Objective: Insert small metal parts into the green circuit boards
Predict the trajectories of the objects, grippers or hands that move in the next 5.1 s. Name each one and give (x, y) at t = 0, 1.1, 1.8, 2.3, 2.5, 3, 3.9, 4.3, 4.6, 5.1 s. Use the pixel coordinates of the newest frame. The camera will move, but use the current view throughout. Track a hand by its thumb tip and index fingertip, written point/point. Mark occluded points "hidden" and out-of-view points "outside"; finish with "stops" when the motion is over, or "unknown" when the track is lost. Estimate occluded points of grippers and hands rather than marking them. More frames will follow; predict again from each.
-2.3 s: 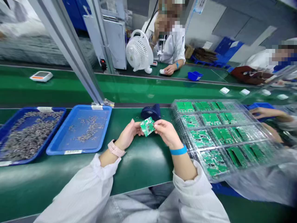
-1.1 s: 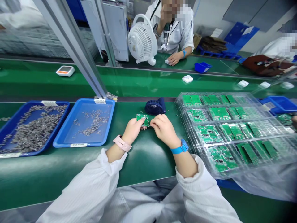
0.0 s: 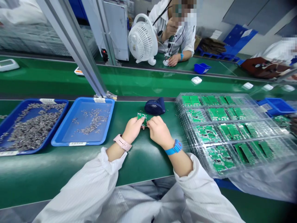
green circuit board: (142, 120) (137, 114) (142, 116) (142, 115) (141, 116) (143, 117) (146, 120) stops
left hand: (145, 117)/(145, 123) (138, 111)/(140, 118) (144, 117)/(145, 125) (144, 115)/(146, 120) (143, 114)/(145, 121) (144, 118)/(146, 125) (146, 122)/(147, 124) stops
right hand: (150, 125)/(147, 127) (171, 113)/(169, 113) (153, 121)/(152, 119) (148, 123)/(151, 119) (149, 122)/(152, 119) (153, 120)/(153, 119) (151, 121)/(153, 121) (151, 122)/(154, 122) stops

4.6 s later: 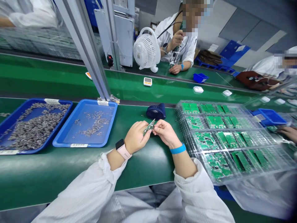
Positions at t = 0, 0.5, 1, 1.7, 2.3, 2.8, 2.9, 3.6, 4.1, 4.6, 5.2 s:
green circuit board: (149, 127) (149, 125) (176, 142) (202, 115) hidden hidden hidden hidden hidden hidden hidden
left hand: (150, 130)/(151, 131) (149, 128)/(150, 130) (158, 144)/(158, 133) (155, 132)/(156, 131) (153, 130)/(154, 130) (150, 126)/(152, 127) (150, 126)/(152, 127) (131, 112)/(132, 114) (127, 110)/(128, 115) (128, 111)/(130, 114) (131, 112)/(131, 116)
right hand: (154, 128)/(156, 127) (154, 127)/(157, 126) (184, 144)/(181, 140) (205, 114)/(205, 113) (193, 108)/(197, 108) (190, 107)/(193, 107) (193, 106)/(197, 106) (143, 112)/(141, 113) (144, 128)/(139, 124) (144, 134)/(140, 132) (143, 130)/(143, 131)

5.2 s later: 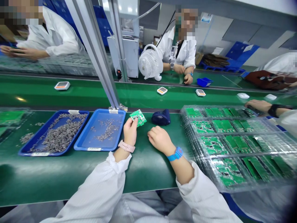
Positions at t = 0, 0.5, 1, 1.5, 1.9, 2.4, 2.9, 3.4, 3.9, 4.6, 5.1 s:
green circuit board: (138, 118) (150, 124) (151, 129) (149, 125) (148, 125) (148, 125) (146, 125) (146, 124) (146, 124) (148, 125) (148, 125)
left hand: (137, 118)/(138, 122) (149, 124)/(151, 124) (147, 123)/(149, 134) (148, 124)/(151, 133) (147, 123)/(150, 132) (146, 123)/(149, 131) (144, 122)/(148, 130) (144, 122)/(148, 130) (144, 122)/(148, 129) (147, 123)/(151, 132) (147, 123)/(151, 133)
right hand: (149, 135)/(149, 137) (155, 127)/(153, 128) (157, 128)/(154, 129) (155, 127)/(154, 128) (155, 128)/(153, 129) (158, 127)/(156, 127) (177, 129)/(173, 126) (165, 132)/(164, 130) (162, 129)/(159, 129) (157, 128)/(155, 129) (157, 129)/(155, 130)

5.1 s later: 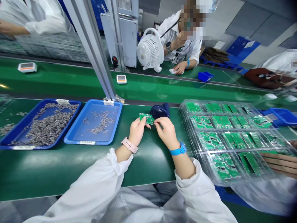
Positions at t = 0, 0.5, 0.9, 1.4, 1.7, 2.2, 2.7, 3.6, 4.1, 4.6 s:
green circuit board: (147, 119) (145, 120) (146, 118) (145, 118) (152, 119) (216, 116) (205, 101) hidden hidden hidden
green circuit board: hidden hidden hidden hidden hidden hidden hidden (195, 103) (152, 134) hidden
right hand: (156, 123)/(154, 124) (153, 125)/(150, 127) (157, 122)/(153, 123) (154, 125)/(151, 124) (158, 124)/(157, 125) (231, 119)/(223, 115) (214, 101)/(208, 98) (198, 102)/(201, 106) (161, 139)/(158, 141) (83, 125)/(79, 126)

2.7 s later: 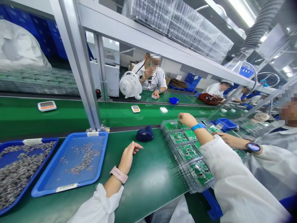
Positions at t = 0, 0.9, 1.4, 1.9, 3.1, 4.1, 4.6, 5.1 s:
green circuit board: hidden (171, 123) (142, 156) hidden (141, 157) stops
right hand: (182, 120)/(178, 118) (172, 122)/(175, 125) (149, 161)/(147, 164) (67, 164)/(61, 167) (11, 154)/(5, 155) (11, 150)/(4, 152) outside (2, 196)/outside

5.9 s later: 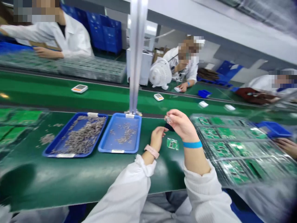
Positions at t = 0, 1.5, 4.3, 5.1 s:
green circuit board: (173, 144) (174, 146) (175, 154) (176, 156)
handful of small metal parts: (168, 120) (159, 133) stops
right hand: (168, 117)/(168, 114) (189, 138)/(187, 136) (152, 120)/(151, 121) (165, 125)/(160, 124)

